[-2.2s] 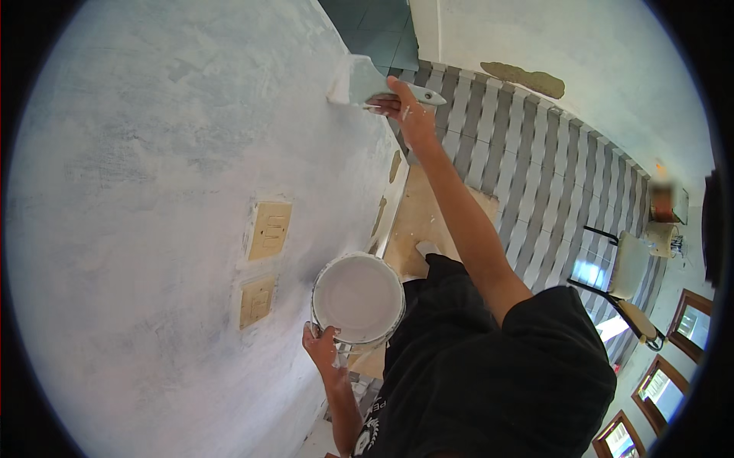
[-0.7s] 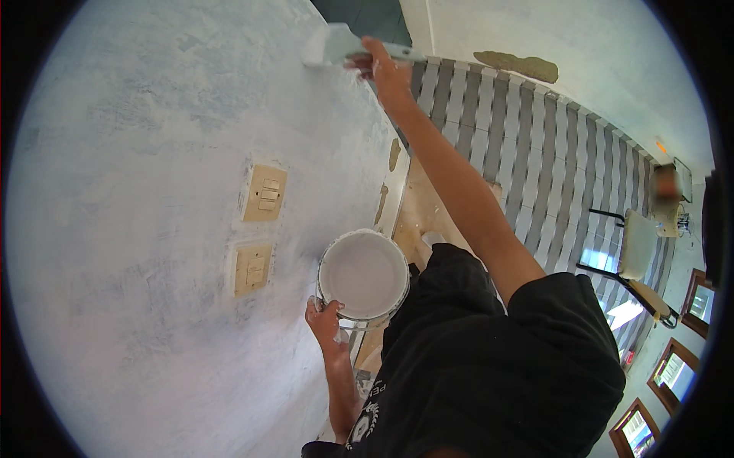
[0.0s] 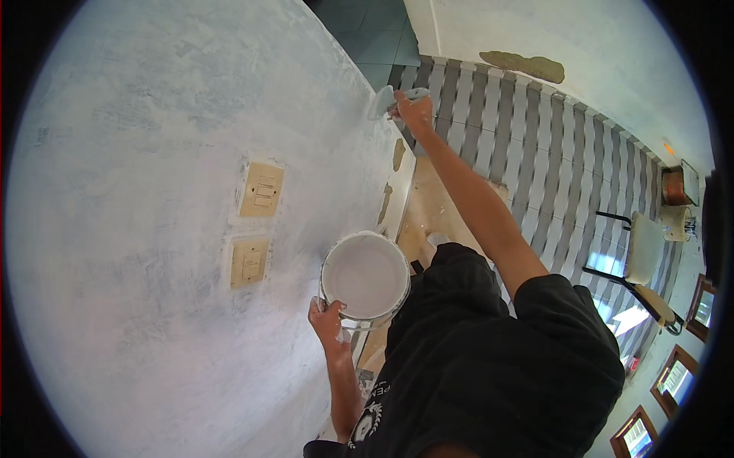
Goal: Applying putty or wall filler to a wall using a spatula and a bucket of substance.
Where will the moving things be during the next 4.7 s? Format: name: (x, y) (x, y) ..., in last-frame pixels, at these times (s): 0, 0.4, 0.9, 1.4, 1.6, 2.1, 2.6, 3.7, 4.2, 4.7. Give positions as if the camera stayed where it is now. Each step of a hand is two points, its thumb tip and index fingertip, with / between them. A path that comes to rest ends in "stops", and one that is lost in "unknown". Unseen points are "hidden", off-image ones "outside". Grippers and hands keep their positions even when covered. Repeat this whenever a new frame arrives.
pale green wide paint brush: (388, 100) (363, 70) (356, 91) (367, 116) (354, 90) (366, 101) (379, 109) (381, 117) (352, 89) (388, 249)
small white paint bucket: (365, 278) (366, 279) (368, 274) (365, 284) (363, 289) (358, 301) (358, 296) (363, 290) (367, 285) (375, 260)
left hand: (338, 304)/(328, 306) (342, 305)/(331, 306) (342, 298)/(331, 299) (339, 309)/(330, 307) (338, 314)/(329, 313) (335, 329)/(325, 327) (334, 324)/(324, 320) (340, 315)/(330, 314) (340, 312)/(331, 311) (354, 281)/(344, 284)
right hand: (391, 93)/(392, 101) (358, 64)/(368, 71) (377, 89)/(371, 92) (372, 107)/(375, 114) (368, 78)/(369, 81) (384, 100)/(380, 101) (382, 104)/(384, 106) (380, 112)/(384, 116) (374, 82)/(370, 88) (392, 249)/(398, 251)

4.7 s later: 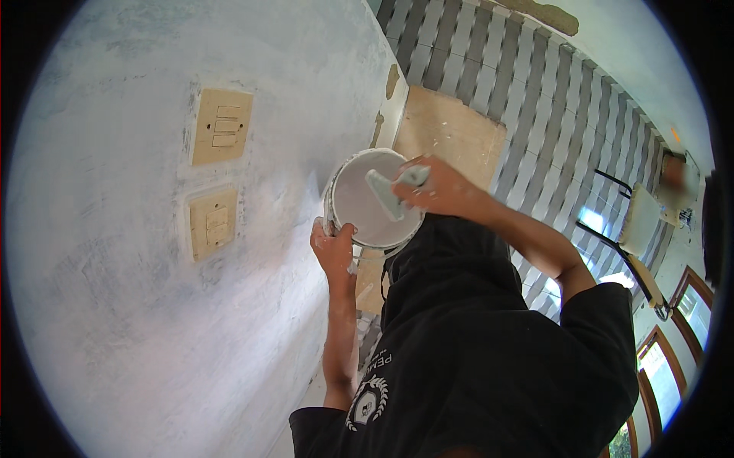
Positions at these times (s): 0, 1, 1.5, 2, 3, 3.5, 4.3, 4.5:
pale green wide paint brush: (392, 190) (381, 175) (409, 141) (421, 115) (402, 131) (405, 143) (424, 142) (423, 138)
small white paint bucket: (374, 200) (381, 180) (385, 165) (387, 147) (378, 157) (380, 159) (391, 165) (390, 163)
left hand: (349, 227)/(337, 230) (350, 207)/(341, 209) (354, 188)/(345, 189) (358, 168)/(345, 171) (347, 182)/(333, 184) (350, 184)/(336, 186) (360, 187)/(347, 186) (358, 186)/(345, 186)
right hand: (398, 190)/(404, 192) (393, 165)/(393, 169) (440, 130)/(434, 133) (448, 108)/(439, 114) (430, 128)/(424, 116) (439, 149)/(431, 131) (453, 141)/(449, 129) (458, 139)/(449, 127)

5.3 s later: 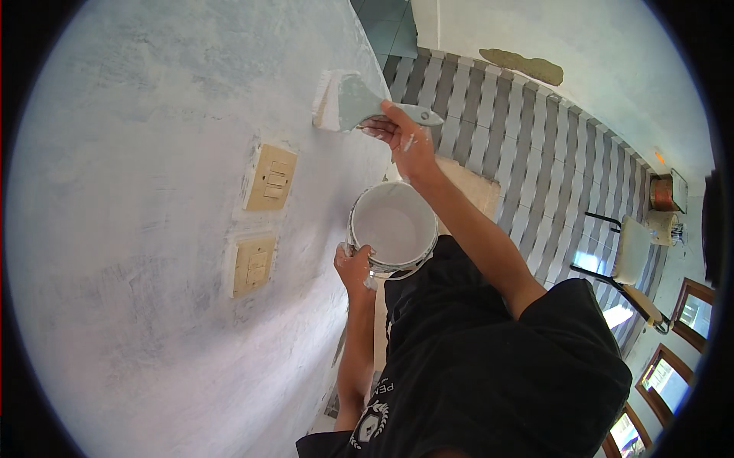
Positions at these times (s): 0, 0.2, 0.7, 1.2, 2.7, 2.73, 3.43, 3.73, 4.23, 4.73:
pale green wide paint brush: (359, 104) (368, 110) (360, 97) (335, 74) (336, 74) (330, 79) (362, 132) (358, 124) (340, 95) (355, 137)
small white paint bucket: (393, 226) (388, 233) (386, 238) (382, 247) (371, 256) (372, 256) (369, 265) (367, 272) (366, 271) (366, 283)
left hand: (369, 249)/(358, 250) (365, 254)/(355, 257) (362, 260)/(349, 260) (356, 267)/(345, 266) (344, 278)/(333, 276) (344, 278)/(334, 276) (345, 287)/(334, 285) (343, 293)/(331, 291) (342, 293)/(331, 291) (342, 304)/(333, 300)
right hand: (392, 107)/(376, 110) (398, 112)/(383, 113) (389, 101)/(375, 100) (375, 86)/(359, 83) (371, 81)/(359, 83) (367, 88)/(356, 90) (375, 125)/(371, 130) (378, 124)/(373, 125) (367, 90)/(363, 95) (366, 129)/(367, 133)

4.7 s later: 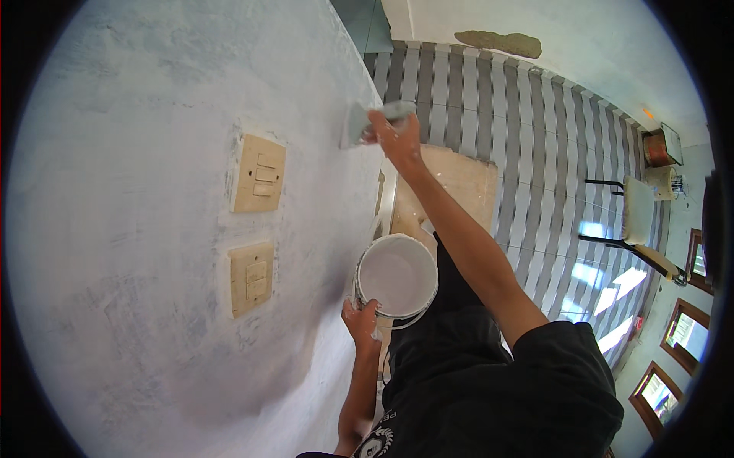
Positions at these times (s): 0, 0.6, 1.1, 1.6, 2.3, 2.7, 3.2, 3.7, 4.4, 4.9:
pale green wide paint brush: (362, 123) (364, 118) (330, 52) (384, 122) (339, 25) (384, 105) (428, 208) (397, 223) (429, 212) (438, 201)
small white paint bucket: (396, 277) (395, 284) (391, 289) (391, 278) (400, 250) (405, 240) (410, 226) (408, 230) (406, 225) (410, 222)
left hand: (374, 303)/(363, 301) (373, 308)/(361, 306) (369, 313)/(357, 310) (370, 305)/(359, 302) (377, 281)/(366, 282) (382, 267)/(369, 276) (390, 250)/(377, 256) (386, 253)/(373, 257) (382, 254)/(366, 260) (383, 255)/(375, 251)
right hand: (373, 113)/(374, 117) (384, 112)/(379, 116) (365, 45)/(355, 50) (395, 114)/(392, 117) (369, 26)/(361, 27) (397, 95)/(395, 100) (433, 201)/(436, 205) (399, 231)/(405, 225) (450, 202)/(445, 199) (462, 208)/(455, 200)

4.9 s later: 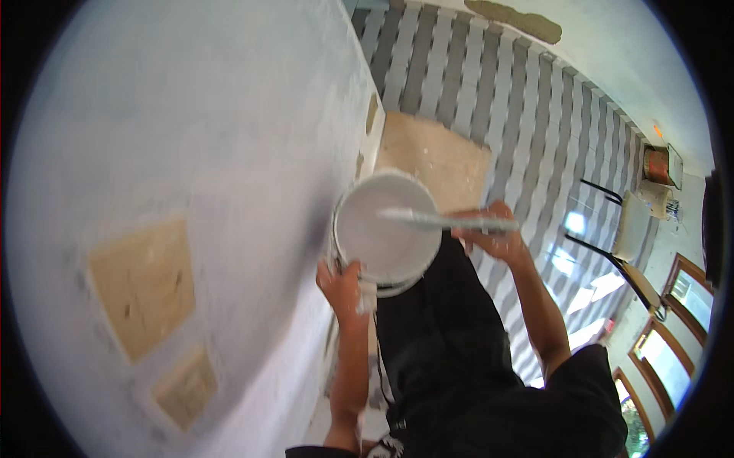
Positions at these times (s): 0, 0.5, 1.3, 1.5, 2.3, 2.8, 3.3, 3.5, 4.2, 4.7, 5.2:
pale green wide paint brush: (427, 220) (432, 217) (413, 249) (398, 244) (416, 320) (419, 305) (421, 268) (414, 257) (413, 230) (417, 231) (421, 247)
small white paint bucket: (385, 230) (392, 219) (405, 269) (411, 275) (377, 276) (353, 260) (364, 267) (367, 269) (361, 256) (365, 251) (364, 247)
left hand: (349, 268)/(340, 263) (363, 249)/(352, 245) (367, 282)/(353, 277) (368, 283)/(356, 278) (329, 290)/(315, 286) (296, 287)/(286, 288) (321, 293)/(307, 295) (326, 293)/(312, 295) (321, 285)/(310, 289) (317, 280)/(304, 289) (315, 279)/(302, 286)
right hand: (456, 236)/(448, 222) (452, 209)/(444, 205) (408, 260)/(418, 250) (397, 254)/(407, 240) (448, 330)/(441, 309) (446, 311)/(436, 285) (450, 259)/(443, 242) (449, 242)/(440, 230) (457, 211)/(446, 203) (462, 216)/(450, 204) (454, 255)/(442, 229)

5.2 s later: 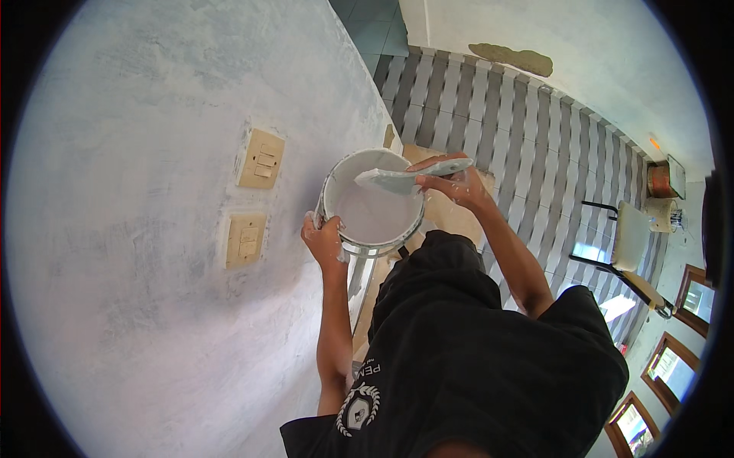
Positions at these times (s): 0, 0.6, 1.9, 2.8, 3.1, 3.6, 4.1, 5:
pale green wide paint brush: (400, 180) (405, 171) (377, 84) (362, 72) (342, 47) (304, 7) (333, 55) (358, 63)
small white paint bucket: (370, 203) (375, 200) (374, 214) (375, 220) (378, 220) (379, 218) (379, 222) (374, 226)
left hand: (335, 224)/(326, 227) (342, 219)/(335, 221) (347, 237)/(338, 240) (348, 243)/(338, 246) (351, 242)/(341, 246) (354, 240)/(342, 242) (353, 246)/(343, 248) (350, 250)/(340, 253)
right hand: (419, 182)/(413, 171) (429, 155)/(424, 156) (398, 85)/(394, 87) (373, 66)/(371, 71) (356, 40)/(356, 45) outside (361, 56)/(354, 57) (366, 57)/(367, 59)

